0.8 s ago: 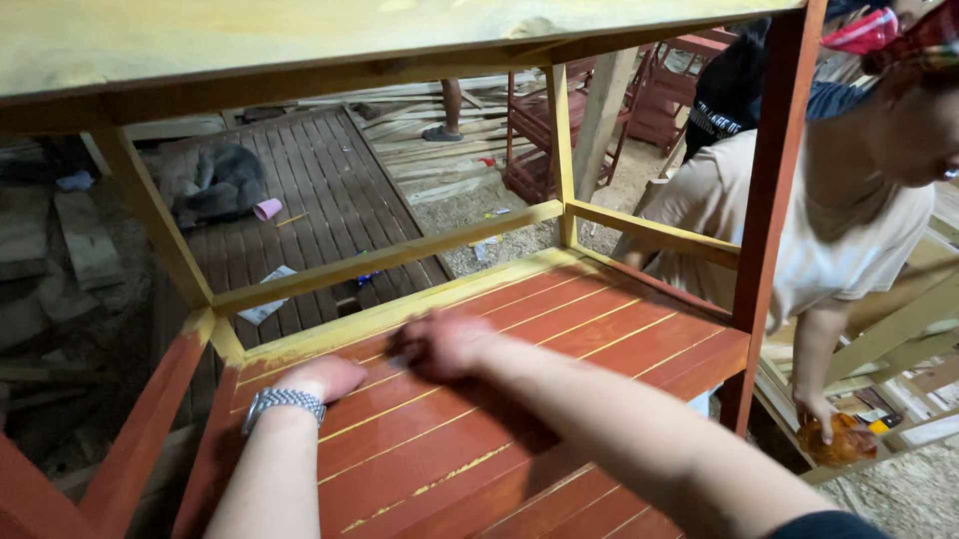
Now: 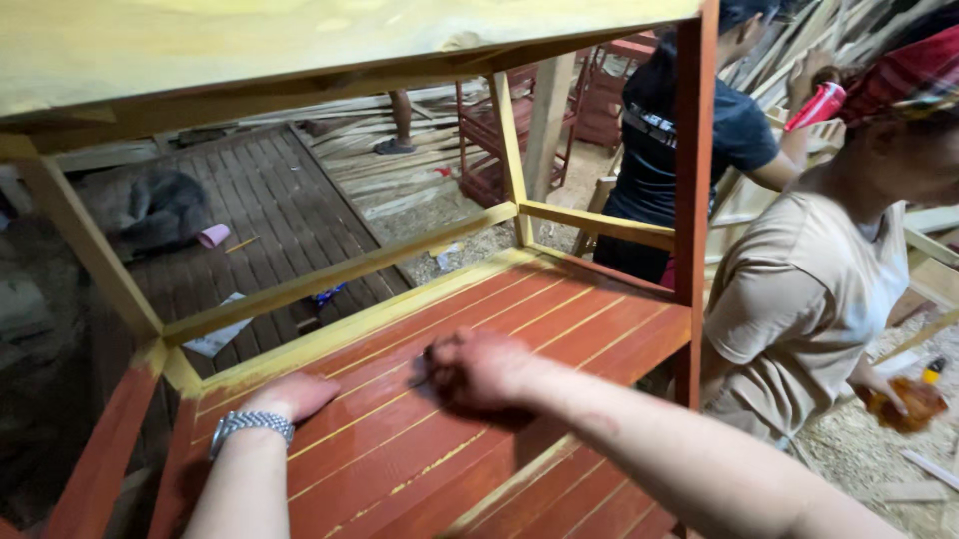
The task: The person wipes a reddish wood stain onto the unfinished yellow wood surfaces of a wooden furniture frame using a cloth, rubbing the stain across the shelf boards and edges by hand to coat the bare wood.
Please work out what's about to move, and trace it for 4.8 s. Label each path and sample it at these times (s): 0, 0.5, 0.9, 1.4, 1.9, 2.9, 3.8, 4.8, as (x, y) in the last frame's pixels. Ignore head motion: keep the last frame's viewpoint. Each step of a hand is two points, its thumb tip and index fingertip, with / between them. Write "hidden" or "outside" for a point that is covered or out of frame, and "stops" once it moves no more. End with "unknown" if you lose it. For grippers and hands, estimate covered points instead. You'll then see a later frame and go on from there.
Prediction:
stain-soaked dark red cloth: (439, 374) (548, 308) (565, 283) (474, 317) (529, 264) (459, 290) (457, 296) (538, 251)
left hand: (337, 385)/(330, 383) (337, 385)/(330, 389) (417, 344)/(390, 355) (451, 340)/(422, 341) (449, 343)/(421, 348) (444, 341)/(425, 339) (436, 345)/(423, 335) (431, 344)/(419, 330)
right hand: (449, 388)/(440, 366) (553, 329)/(542, 307) (567, 309)/(557, 281) (487, 336)/(468, 311) (533, 281)/(526, 267) (469, 306)/(462, 289) (464, 302)/(473, 304) (540, 262)/(537, 257)

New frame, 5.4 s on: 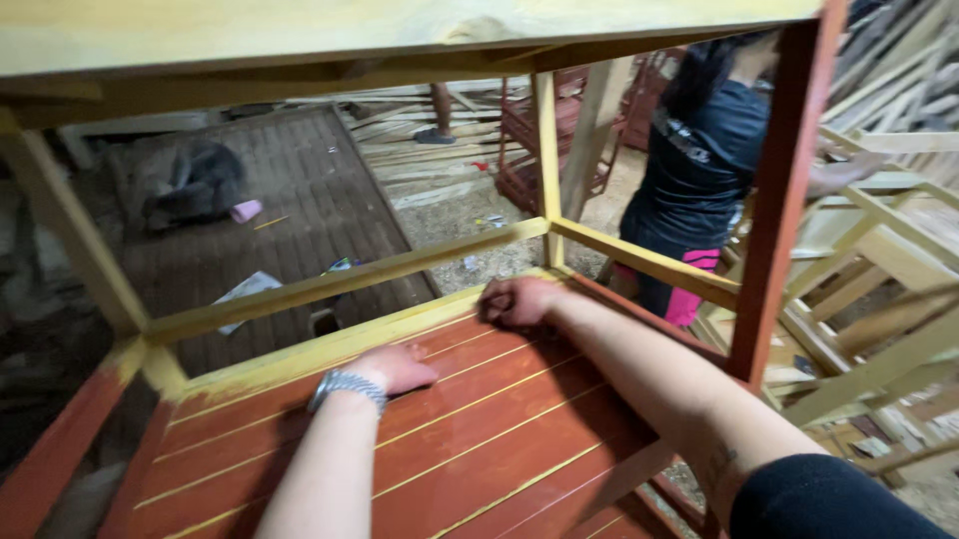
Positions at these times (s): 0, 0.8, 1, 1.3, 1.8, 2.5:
stain-soaked dark red cloth: (494, 305) (572, 281) (556, 285) (390, 342) (523, 295) hidden
left hand: (434, 374)/(423, 350) (427, 356)/(422, 356) (356, 367)/(350, 368) (321, 372)/(315, 368) (359, 397)/(342, 390) (287, 377)/(263, 345)
right hand: (492, 323)/(483, 312) (573, 303)/(564, 288) (556, 304)/(556, 293) (384, 358)/(401, 350) (510, 312)/(518, 300) (276, 439)/(251, 419)

